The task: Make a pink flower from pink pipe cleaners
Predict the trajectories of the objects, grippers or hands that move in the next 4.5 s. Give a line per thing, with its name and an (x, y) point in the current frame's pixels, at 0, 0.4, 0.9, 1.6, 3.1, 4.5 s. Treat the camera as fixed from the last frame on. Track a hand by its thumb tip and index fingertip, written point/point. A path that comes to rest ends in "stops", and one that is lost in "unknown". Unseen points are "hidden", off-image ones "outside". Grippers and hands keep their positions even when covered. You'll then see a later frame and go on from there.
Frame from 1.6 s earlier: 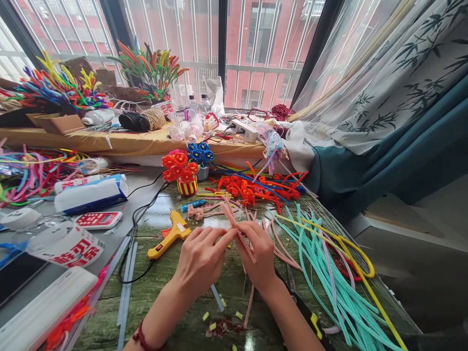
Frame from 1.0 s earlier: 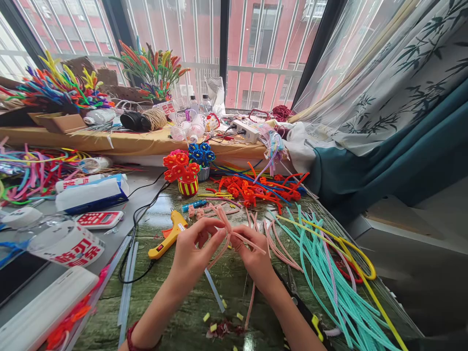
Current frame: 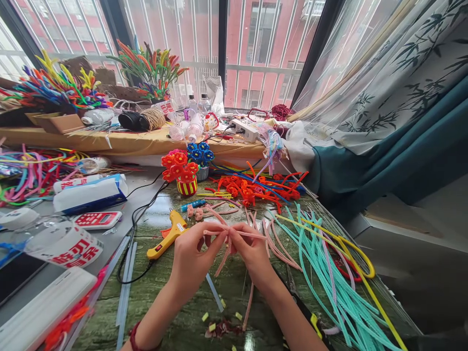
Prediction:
pink pipe cleaner bunch: (230, 230) (237, 227) (237, 232) (225, 240) (241, 224) (226, 236)
left hand: (225, 234)/(227, 235) (229, 241)/(230, 247) (216, 231)/(217, 235) (223, 235)/(220, 241) (223, 239)/(222, 239) (220, 231)/(220, 235)
right hand: (229, 230)/(226, 238) (239, 226)/(234, 233) (238, 228)/(234, 243) (225, 241)/(223, 248) (242, 224)/(237, 228) (229, 240)/(225, 237)

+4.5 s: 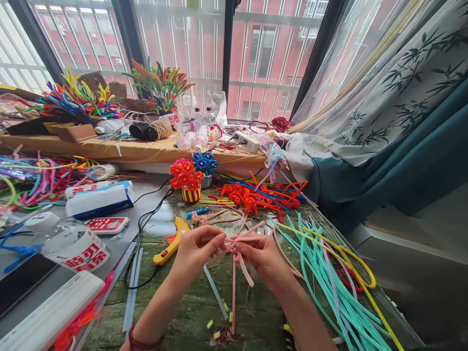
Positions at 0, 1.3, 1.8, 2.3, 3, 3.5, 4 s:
pink pipe cleaner bunch: (232, 242) (228, 248) (230, 250) (229, 253) (228, 253) (231, 248) (231, 249)
left hand: (226, 237)/(226, 241) (222, 244)/(226, 248) (228, 247)/(233, 251) (234, 249)/(229, 253) (225, 238)/(224, 244) (228, 254)/(230, 256) (230, 246)/(230, 259)
right hand: (235, 246)/(231, 242) (236, 242)/(234, 248) (230, 253)/(228, 251) (224, 268)/(230, 256) (228, 258)/(233, 246) (231, 249)/(232, 243) (227, 258)/(230, 246)

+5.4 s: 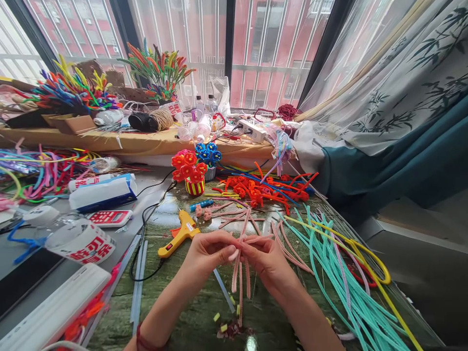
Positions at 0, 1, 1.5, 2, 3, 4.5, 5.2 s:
pink pipe cleaner bunch: (241, 245) (243, 239) (245, 247) (248, 252) (250, 259) (243, 253) (246, 249)
left hand: (240, 249)/(242, 250) (235, 240)/(238, 240) (240, 250)/(247, 247) (238, 264)/(247, 262) (245, 283)/(254, 280) (246, 260)/(248, 261) (245, 256)/(241, 262)
right hand: (241, 245)/(237, 243) (250, 236)/(242, 235) (243, 247)/(240, 246) (247, 250)/(246, 251) (248, 252)/(248, 255) (240, 253)/(243, 251) (245, 250)/(248, 249)

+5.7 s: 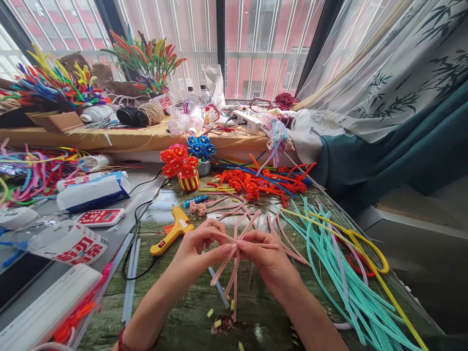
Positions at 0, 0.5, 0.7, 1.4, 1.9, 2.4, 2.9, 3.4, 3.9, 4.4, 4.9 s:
left hand: (234, 247)/(232, 253) (234, 245)/(227, 255) (235, 247)/(226, 256) (234, 248)/(229, 255) (236, 244)/(236, 251) (236, 245)/(231, 253) (234, 245)/(228, 253) (235, 247)/(232, 256) (238, 253)/(237, 256) (237, 267)/(241, 267) (229, 249)/(235, 242)
right hand: (238, 243)/(239, 244) (238, 243)/(237, 243) (234, 249)/(237, 236) (230, 251)/(234, 247) (234, 246)/(235, 240) (229, 250)/(230, 242) (226, 252)/(230, 251) (227, 253)/(228, 254) (232, 257)/(236, 251) (240, 257)/(247, 256) (240, 249)/(244, 250)

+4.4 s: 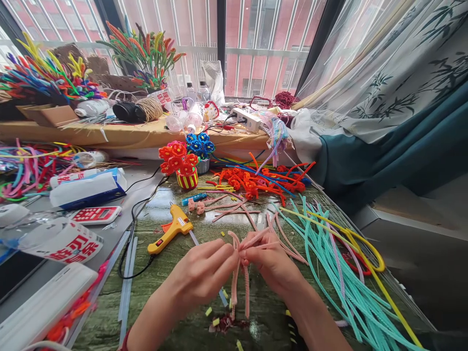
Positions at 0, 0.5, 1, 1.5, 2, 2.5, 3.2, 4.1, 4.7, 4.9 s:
pink pipe cleaner bunch: (240, 251) (240, 243) (234, 246) (238, 249) (245, 269) (238, 242) (239, 251) (235, 237) (233, 244) (236, 245)
left hand: (236, 266)/(240, 266) (228, 248)/(235, 241) (235, 245)/(232, 252) (236, 252)/(236, 258) (234, 290)/(239, 285) (231, 236)/(232, 249) (235, 253)/(236, 260) (235, 246)/(229, 227) (225, 242)/(224, 246) (236, 252)/(235, 253)
right hand: (239, 256)/(246, 255) (240, 248)/(244, 249) (234, 251)/(237, 252) (239, 253)/(243, 254) (245, 272)/(246, 268) (239, 248)/(241, 249) (239, 255)/(245, 255) (238, 237)/(238, 237) (243, 252)/(232, 242) (236, 251)/(233, 252)

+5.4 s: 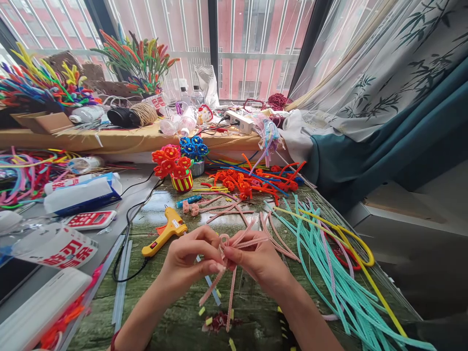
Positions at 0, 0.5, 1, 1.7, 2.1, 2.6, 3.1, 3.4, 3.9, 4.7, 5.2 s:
pink pipe cleaner bunch: (224, 249) (225, 243) (223, 244) (227, 240) (227, 239) (225, 239) (225, 239) (225, 243) (228, 242) (233, 239) (227, 242)
left hand: (223, 266)/(225, 270) (225, 251)/(218, 264) (223, 249)/(218, 262) (227, 242)/(227, 248) (228, 244)/(225, 248) (227, 240)/(221, 251) (228, 244)/(222, 249) (228, 248)/(225, 251) (225, 248)/(226, 252) (215, 242)/(221, 240) (230, 244)/(225, 254)
right hand: (225, 251)/(226, 252) (228, 243)/(225, 250) (225, 254)/(230, 249) (225, 250)/(233, 238) (224, 246)/(236, 241) (223, 246)/(225, 231) (224, 247)/(224, 226) (225, 247)/(225, 222) (227, 246)/(242, 225) (233, 239)/(252, 230) (231, 247)/(243, 241)

